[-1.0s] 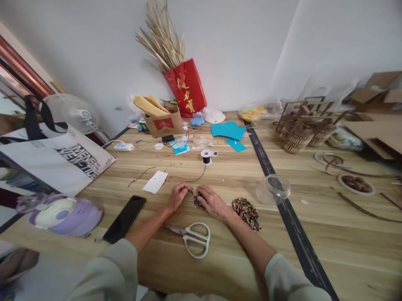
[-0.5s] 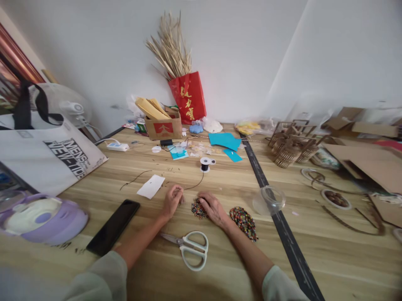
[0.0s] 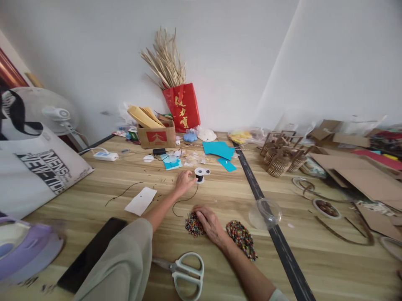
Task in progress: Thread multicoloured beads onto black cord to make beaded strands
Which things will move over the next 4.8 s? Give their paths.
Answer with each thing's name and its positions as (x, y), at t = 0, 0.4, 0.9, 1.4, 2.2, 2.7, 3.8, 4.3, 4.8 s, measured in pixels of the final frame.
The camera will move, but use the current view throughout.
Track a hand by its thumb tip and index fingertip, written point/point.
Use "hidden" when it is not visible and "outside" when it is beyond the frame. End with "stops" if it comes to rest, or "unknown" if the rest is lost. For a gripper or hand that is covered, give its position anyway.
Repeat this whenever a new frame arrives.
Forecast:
white spool of black cord: (200, 176) (200, 175) (195, 178) (194, 182) (205, 183) (205, 184) (199, 186) (199, 184) (204, 182)
length of black cord: (185, 200) (188, 199) (184, 204) (194, 204) (185, 197) (185, 193) (174, 207) (171, 214) (173, 213)
left hand: (197, 179)/(193, 177) (196, 181)/(196, 183) (193, 186)/(191, 190) (195, 197)/(193, 199) (183, 202)/(179, 205) (179, 202)/(176, 206) (156, 226)/(149, 234) (150, 240)/(143, 249) (147, 246)/(140, 255)
right hand: (198, 212)/(192, 215) (197, 213)/(192, 215) (202, 191)/(204, 179) (189, 181)/(196, 176) (204, 183)/(203, 173) (202, 180)/(206, 175) (194, 179)/(203, 175) (197, 178)/(203, 173) (202, 177)/(200, 172)

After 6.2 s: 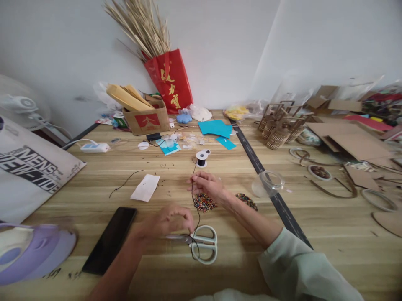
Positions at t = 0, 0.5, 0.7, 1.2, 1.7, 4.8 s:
length of black cord: (195, 209) (192, 205) (195, 207) (189, 194) (190, 209) (190, 207)
left hand: (191, 222)/(191, 233) (194, 181)/(191, 186) (193, 181)/(191, 186) (183, 183)/(179, 187) (180, 187)/(179, 188) unknown
right hand: (191, 177)/(193, 180) (188, 189)/(188, 190) (191, 195)/(189, 195) (223, 220)/(219, 226) (226, 245)/(218, 240) (222, 239)/(220, 239)

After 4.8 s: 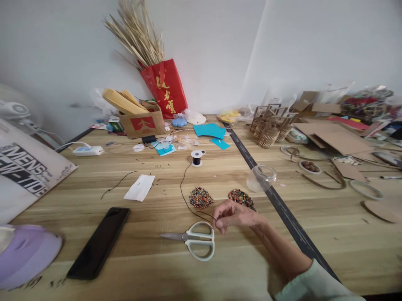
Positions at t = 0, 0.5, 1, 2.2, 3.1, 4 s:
length of black cord: (185, 199) (184, 200) (183, 201) (180, 205) (179, 194) (182, 188)
right hand: (217, 227)/(215, 230) (216, 222)/(215, 226) (214, 220)/(214, 224) (214, 193)/(213, 196) (205, 201)/(206, 210) (208, 200)/(207, 204)

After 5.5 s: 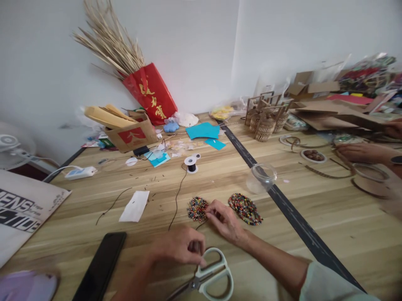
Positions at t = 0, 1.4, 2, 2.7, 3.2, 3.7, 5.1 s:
length of black cord: (175, 212) (174, 211) (171, 217) (169, 222) (169, 224) (169, 225) (170, 248)
left hand: (205, 264)/(200, 257) (201, 230)/(204, 222) (207, 230)/(208, 218) (210, 241)/(208, 241) (200, 223)/(200, 219) (202, 231)/(205, 217) (183, 214)/(183, 218)
right hand: (207, 214)/(207, 217) (205, 220)/(204, 224) (205, 221)/(203, 224) (202, 221)/(205, 226) (203, 224)/(196, 217) (203, 226)/(197, 227) (203, 225)/(207, 231)

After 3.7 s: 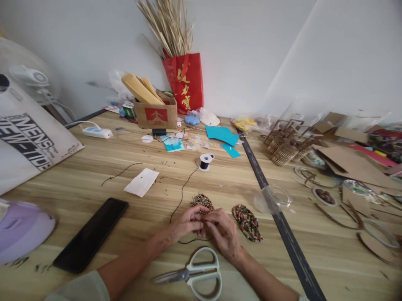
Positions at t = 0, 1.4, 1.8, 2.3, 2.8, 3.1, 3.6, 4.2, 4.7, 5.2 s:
length of black cord: (175, 210) (173, 232) (171, 224) (158, 212) (161, 203) stops
left hand: (207, 227)/(210, 216) (189, 205)/(188, 208) (176, 202)/(177, 205) (163, 190)/(163, 194) (197, 216)/(198, 210) (203, 233)/(202, 226) (194, 235)/(195, 235) (211, 234)/(202, 228) (211, 230)/(201, 230) (209, 231)/(200, 230)
right hand: (209, 223)/(204, 222) (209, 222)/(212, 229) (207, 223)/(210, 228) (204, 225)/(207, 229) (204, 224)/(207, 228) (204, 224)/(206, 227) (205, 224)/(206, 229) (203, 226)/(205, 233) (203, 226)/(205, 233) (209, 221)/(208, 231)

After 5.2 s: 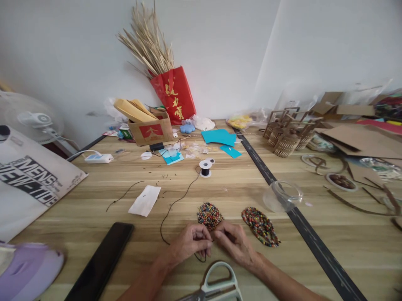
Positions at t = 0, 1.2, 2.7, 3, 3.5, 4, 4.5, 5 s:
single small bead: hidden (224, 220) (214, 231) (212, 230) (209, 233) (209, 235) stops
left hand: (217, 245)/(209, 245) (208, 237)/(204, 236) (206, 237)/(208, 239) (207, 237)/(208, 239) (208, 238)/(208, 240) (208, 239)/(208, 241) stops
right hand: (216, 233)/(218, 244) (228, 222)/(226, 224) (213, 233)/(215, 234) (211, 231)/(214, 232) (211, 234)/(212, 236) (209, 237)/(211, 238) stops

